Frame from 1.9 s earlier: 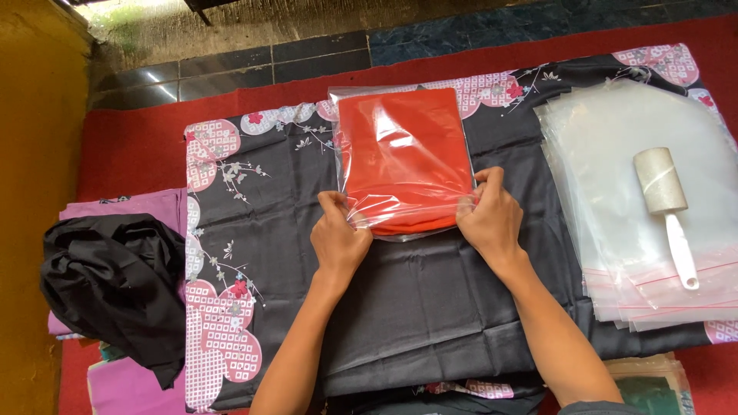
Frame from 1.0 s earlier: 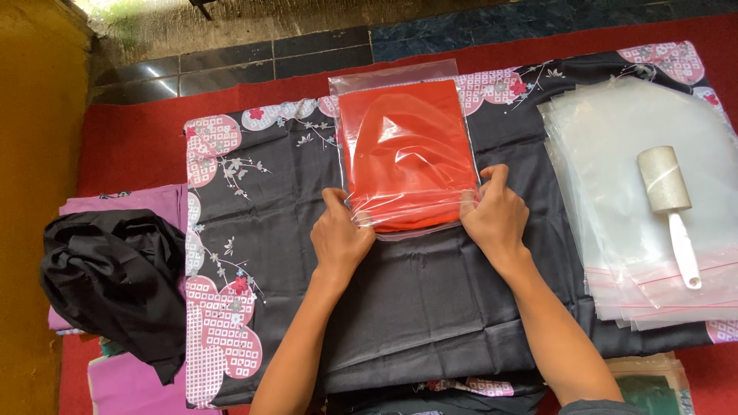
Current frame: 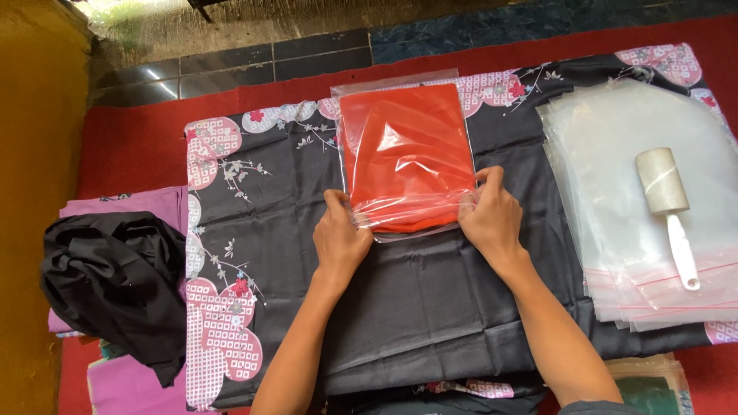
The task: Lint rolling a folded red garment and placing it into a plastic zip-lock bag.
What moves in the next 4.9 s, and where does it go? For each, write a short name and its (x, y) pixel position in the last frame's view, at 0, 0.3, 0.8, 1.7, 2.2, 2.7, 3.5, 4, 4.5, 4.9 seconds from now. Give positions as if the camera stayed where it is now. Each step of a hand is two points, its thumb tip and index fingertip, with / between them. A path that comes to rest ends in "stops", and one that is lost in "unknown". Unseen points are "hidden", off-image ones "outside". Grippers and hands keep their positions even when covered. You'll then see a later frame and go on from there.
clear zip-lock bag with folded red garment: (406, 156) (407, 162) (407, 162) (410, 186) (413, 190) stops
left hand: (360, 222)/(346, 202) (359, 223)/(350, 206) (357, 224)/(352, 205) (375, 254)/(370, 230) (387, 310)/(385, 263) (377, 325)/(378, 276) (375, 229)/(375, 218) stops
right hand: (469, 199)/(478, 180) (469, 204)/(478, 186) (466, 203)/(471, 186) (467, 251)/(482, 225) (480, 277)/(484, 254) (493, 280)/(489, 257) (500, 275)/(495, 266) (503, 268)/(501, 262) (501, 277)/(496, 262) (503, 277)/(494, 262)

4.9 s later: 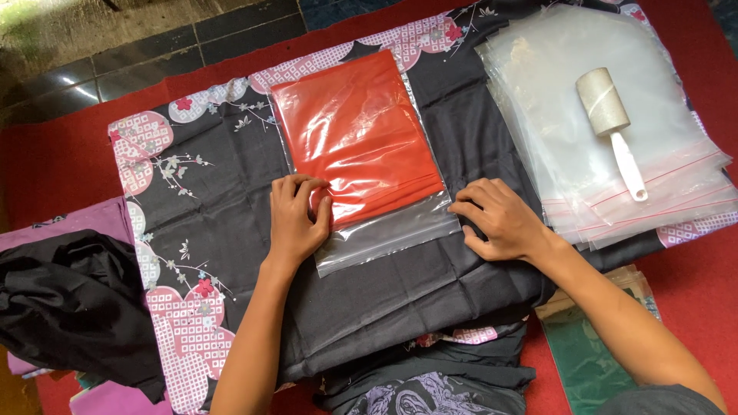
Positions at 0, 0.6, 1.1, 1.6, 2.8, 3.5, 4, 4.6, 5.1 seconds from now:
right hand: (465, 223)/(453, 210) (451, 213)/(452, 210) (451, 214)/(454, 208) (443, 218)/(448, 215) (426, 223)/(429, 225) (420, 225)/(424, 228) (413, 226)/(416, 229) (402, 230)/(406, 229) (393, 233)/(397, 233)

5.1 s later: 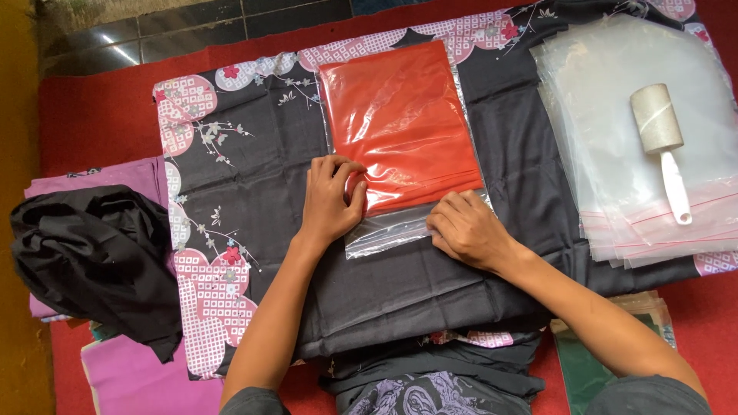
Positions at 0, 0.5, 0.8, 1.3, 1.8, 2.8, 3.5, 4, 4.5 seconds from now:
right hand: (430, 223)/(434, 225) (422, 224)/(428, 226) (420, 229)/(427, 227) (412, 230)/(422, 228) (408, 232)/(416, 229) (391, 239)/(401, 234) (382, 243)/(392, 236) (375, 247)/(386, 237) (374, 246)/(379, 241)

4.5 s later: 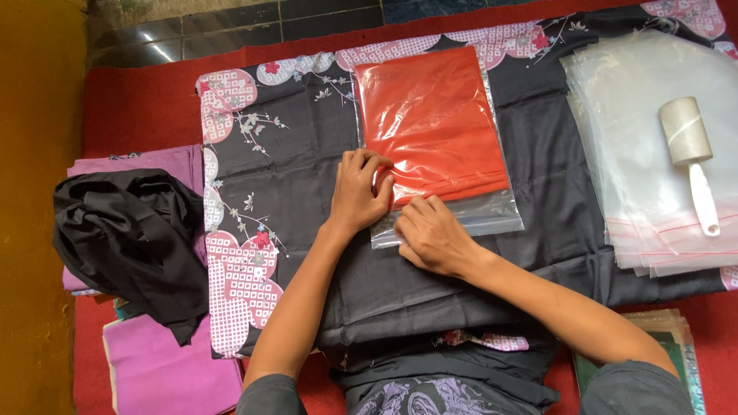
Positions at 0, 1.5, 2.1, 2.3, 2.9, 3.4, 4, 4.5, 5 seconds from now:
clear zip-lock bag with folded red garment: (434, 143) (437, 184) (438, 196) (451, 195) (463, 187) (461, 197) (460, 193) (435, 203) (431, 199)
left hand: (392, 181)/(390, 169) (399, 214)/(393, 205) (429, 183)/(420, 168) (443, 189)/(436, 173) (493, 246)/(512, 233) (457, 164)/(460, 144) (477, 206)/(489, 187) (409, 207)/(408, 201) (427, 180)/(420, 169)
right hand: (402, 237)/(407, 232) (446, 245)/(448, 214) (503, 158)/(505, 151) (514, 170)/(494, 139) (526, 181)/(518, 135) (508, 184)/(502, 130) (507, 180)/(502, 125) (452, 228)/(443, 176) (435, 230)/(458, 175)

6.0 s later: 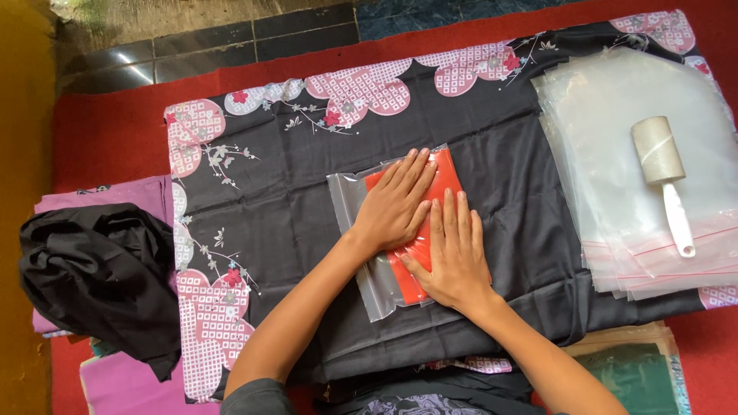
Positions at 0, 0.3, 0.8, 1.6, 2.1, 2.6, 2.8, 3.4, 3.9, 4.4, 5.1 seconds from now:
left hand: (429, 204)/(436, 165) (427, 204)/(434, 165) (427, 205)/(433, 166) (432, 194)/(455, 161) (435, 193)/(454, 159) (437, 194)/(452, 159) (436, 195)/(452, 157) (439, 196)/(451, 164) (429, 198)/(434, 158) (331, 194)/(337, 176) (334, 179)/(332, 182)
right hand: (400, 260)/(434, 203) (401, 259)/(433, 204) (400, 262)/(433, 204) (399, 261)/(432, 206) (402, 269)/(443, 212) (398, 289)/(445, 215) (395, 293)/(445, 215) (397, 295)/(441, 216) (396, 297)/(442, 220) (384, 244)/(401, 182) (384, 245)/(401, 183)

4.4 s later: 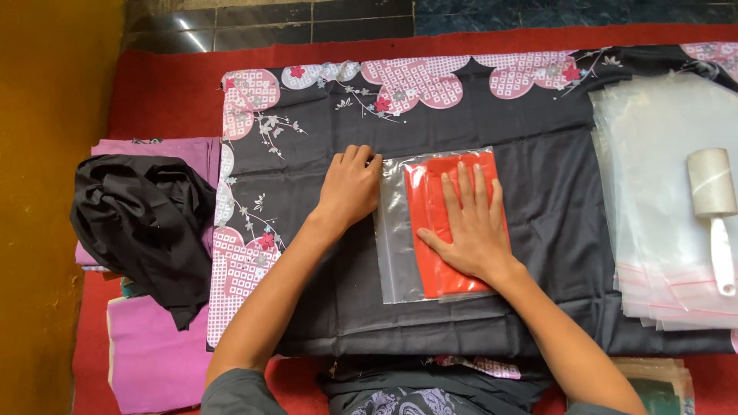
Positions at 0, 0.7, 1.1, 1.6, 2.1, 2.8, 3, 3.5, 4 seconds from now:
clear zip-lock bag with folded red garment: (442, 225) (440, 226) (440, 225) (439, 224) (439, 225) (440, 226) (441, 225) (443, 227) (464, 220)
left hand: (370, 179)/(379, 162) (377, 164)/(374, 167) (376, 169)/(374, 171) (378, 175)/(374, 179) (378, 181)/(373, 188) (377, 182)/(373, 188) (378, 177)/(373, 184) (394, 180)/(381, 194) (377, 199)/(376, 195)
right hand: (417, 234)/(444, 176) (416, 235)/(442, 177) (416, 236)/(442, 177) (416, 235)/(442, 178) (416, 235)/(442, 178) (415, 235)/(441, 178) (415, 236)/(441, 179) (422, 233)/(451, 201) (542, 206)/(546, 207)

